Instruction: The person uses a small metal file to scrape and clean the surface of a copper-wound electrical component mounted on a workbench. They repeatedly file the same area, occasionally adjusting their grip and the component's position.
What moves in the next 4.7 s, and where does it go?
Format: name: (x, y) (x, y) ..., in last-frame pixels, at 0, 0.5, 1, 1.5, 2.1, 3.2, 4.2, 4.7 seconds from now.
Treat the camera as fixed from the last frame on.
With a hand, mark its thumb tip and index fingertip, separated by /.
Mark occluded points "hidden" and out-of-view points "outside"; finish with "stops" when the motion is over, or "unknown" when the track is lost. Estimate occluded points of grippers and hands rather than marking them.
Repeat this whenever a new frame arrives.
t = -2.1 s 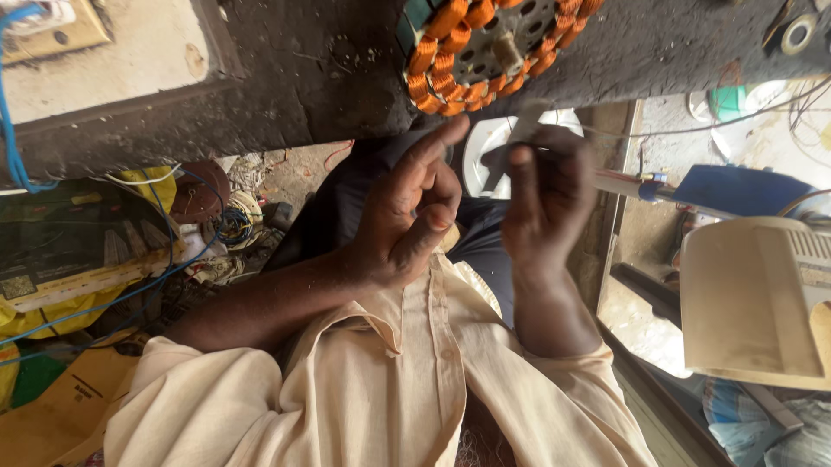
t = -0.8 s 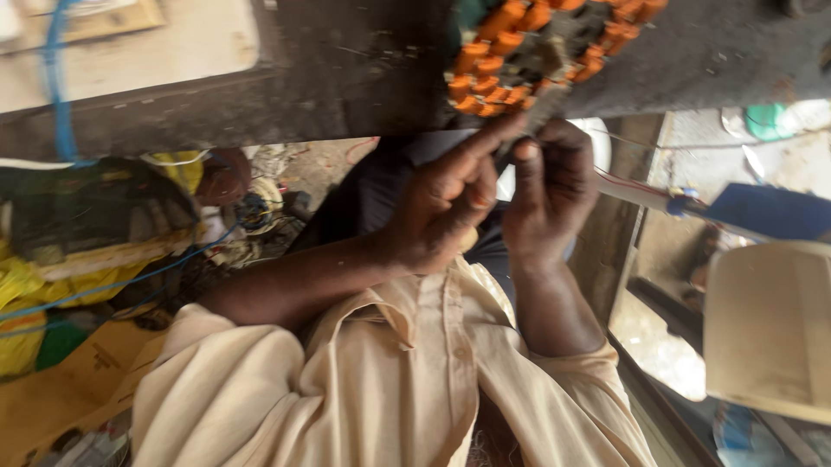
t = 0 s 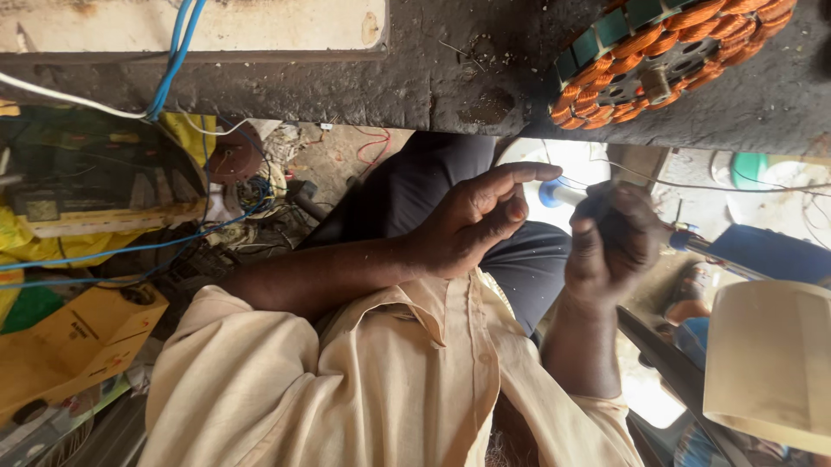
small flat metal file: (584, 211) (597, 169) (607, 152) (603, 154) (604, 156) (616, 183) (632, 138) (626, 140)
left hand: (523, 221)/(551, 176) (511, 196)/(548, 172) (511, 184)/(541, 170) (504, 183)/(536, 171) (502, 181)/(531, 173) (524, 195)/(561, 169) (492, 123)/(605, 151) (492, 120)/(603, 153)
right hand: (580, 220)/(612, 199) (582, 190)/(632, 159) (586, 170)/(636, 139) (580, 169)/(628, 136) (581, 167)/(629, 136) (609, 191)/(661, 165) (642, 136)/(659, 125) (634, 139)/(645, 126)

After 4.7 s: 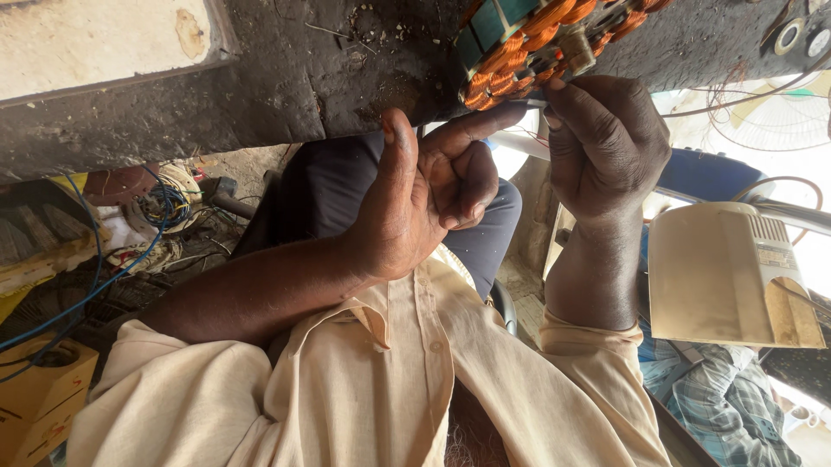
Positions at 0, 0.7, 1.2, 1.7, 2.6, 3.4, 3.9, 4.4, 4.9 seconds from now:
small flat metal file: (536, 104) (547, 126) (534, 113) (529, 123) (534, 122) stops
left hand: (383, 113)/(516, 121) (450, 162)/(495, 167) (435, 152)/(485, 161) (435, 148)/(483, 160) (427, 142)/(478, 157) (416, 137)/(468, 155) stops
right hand: (544, 100)/(552, 86) (558, 128)/(573, 123) (543, 114)/(553, 109) (542, 119)/(550, 118) (549, 119)/(553, 115) (550, 127)/(558, 116) (552, 123)/(553, 115) (553, 128)/(556, 117) (555, 130)/(556, 124)

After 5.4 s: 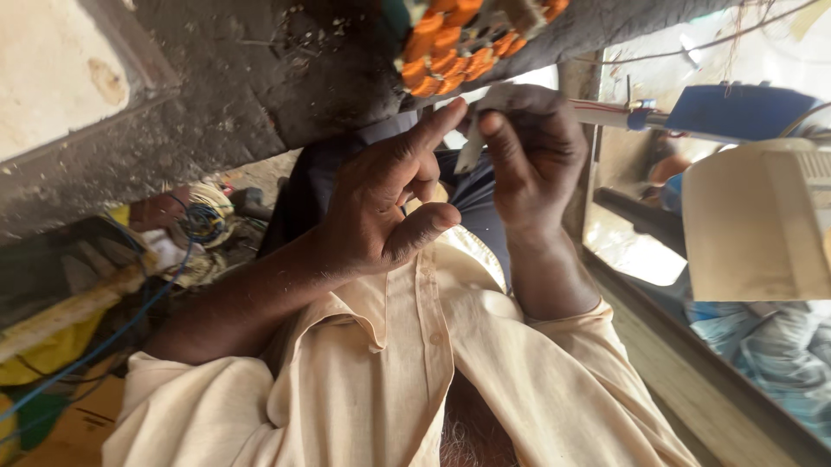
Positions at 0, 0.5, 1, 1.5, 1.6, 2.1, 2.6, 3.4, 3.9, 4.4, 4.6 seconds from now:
small flat metal file: (480, 127) (469, 126) (467, 131) (466, 133) (466, 137) (470, 140) (483, 99) (498, 79) (500, 81) (560, 125) (484, 158)
left hand: (458, 227)/(445, 111) (491, 219)/(459, 92) (489, 214)/(461, 94) (485, 214)/(462, 95) (484, 220)/(464, 105) (494, 227)/(456, 101) (508, 204)/(479, 82) (507, 187)/(478, 73) (499, 186)/(476, 82) (497, 259)/(489, 143) (466, 256)/(453, 136)
right hand: (487, 118)/(503, 100) (471, 119)/(491, 106) (471, 125)/(488, 111) (473, 129)/(487, 114) (474, 132)/(488, 117) (486, 136)/(495, 122) (484, 125)/(481, 120) (487, 110)/(506, 104) (491, 113)/(507, 103) (538, 148)/(562, 107) (490, 176)/(497, 153)

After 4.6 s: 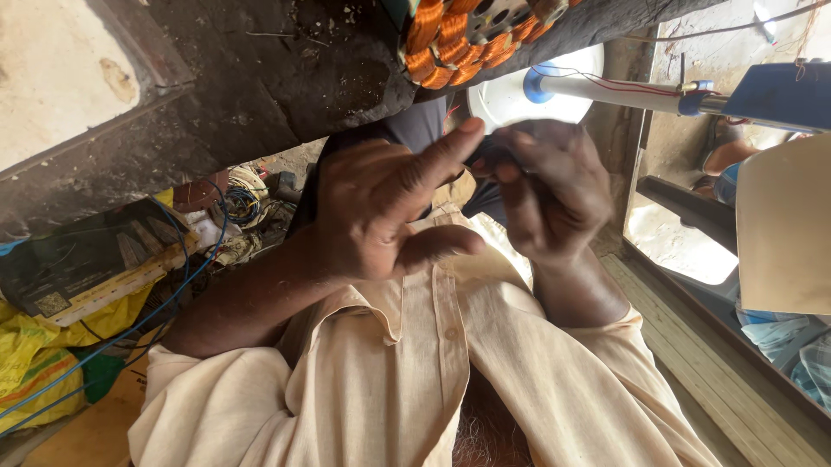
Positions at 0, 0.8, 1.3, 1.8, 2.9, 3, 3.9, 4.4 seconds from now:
small flat metal file: (500, 145) (507, 89) (502, 87) (499, 83) (507, 83) (504, 83) (500, 80) (534, 112)
left hand: (475, 253)/(461, 124) (456, 247)/(441, 113) (453, 248)/(435, 114) (450, 247)/(433, 117) (451, 241)/(430, 115) (453, 242)/(433, 115) (451, 241)/(425, 120) (431, 273)/(388, 152)
right hand: (507, 165)/(513, 141) (484, 115)/(528, 55) (476, 109)/(521, 58) (478, 106)/(518, 58) (487, 123)/(536, 52) (485, 121)/(528, 56) (478, 108)/(528, 57) (508, 128)/(573, 86)

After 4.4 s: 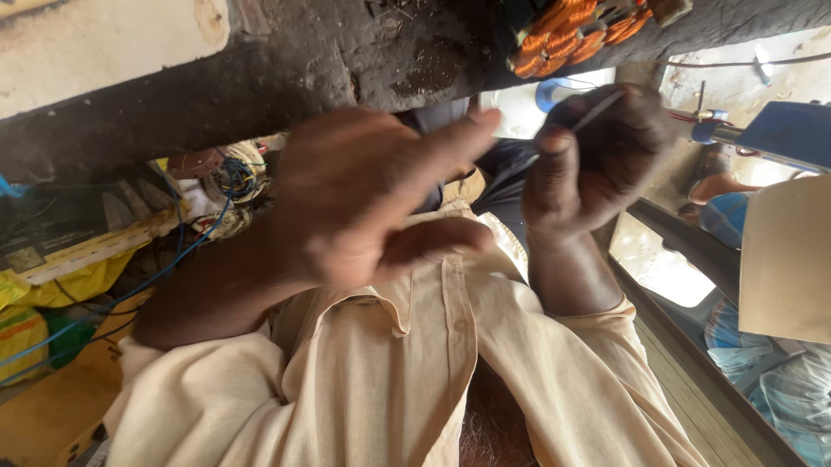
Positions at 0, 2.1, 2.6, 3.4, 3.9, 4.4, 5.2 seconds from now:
short thin wire piece: hidden hidden hidden hidden (518, 204) (577, 124) (607, 53)
left hand: (493, 257)/(492, 124) (270, 37)/(295, 41) (344, 12)/(359, 21) (433, 176)/(425, 164) (504, 230)/(500, 192) (561, 135)/(567, 105) (530, 49)/outside
right hand: (558, 129)/(630, 96) (720, 78)/(761, 56) (528, 208)/(570, 193) (505, 215)/(536, 192) (503, 206)/(525, 195) (564, 131)/(583, 123) (597, 57)/(615, 48)

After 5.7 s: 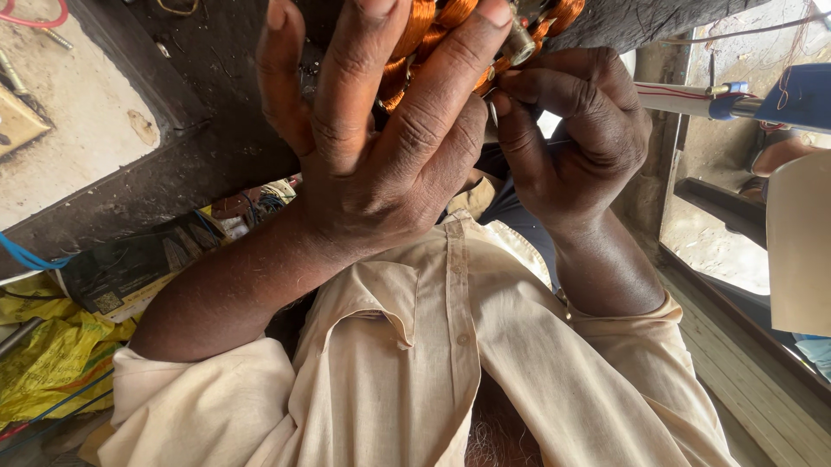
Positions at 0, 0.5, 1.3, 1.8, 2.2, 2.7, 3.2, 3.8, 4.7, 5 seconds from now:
short thin wire piece: (492, 109) hidden hidden hidden hidden (501, 215) (505, 260) (469, 306) (454, 333) (480, 289)
left hand: (440, 112)/(475, 37) (441, 105)/(493, 22) (454, 98)/(480, 36) (458, 105)/(489, 32) (459, 102)/(469, 72) (494, 247)/(479, 223) (514, 270)/(509, 245) (464, 314)/(462, 307) (445, 335)/(448, 325) (472, 288)/(463, 289)
right hand: (498, 91)/(511, 83) (491, 94)/(517, 76) (504, 86)/(530, 63) (506, 73)/(531, 61) (501, 91)/(535, 70) (503, 235)/(495, 203) (520, 262)/(524, 257) (471, 310)/(480, 310) (457, 342)/(466, 329) (481, 298)/(493, 287)

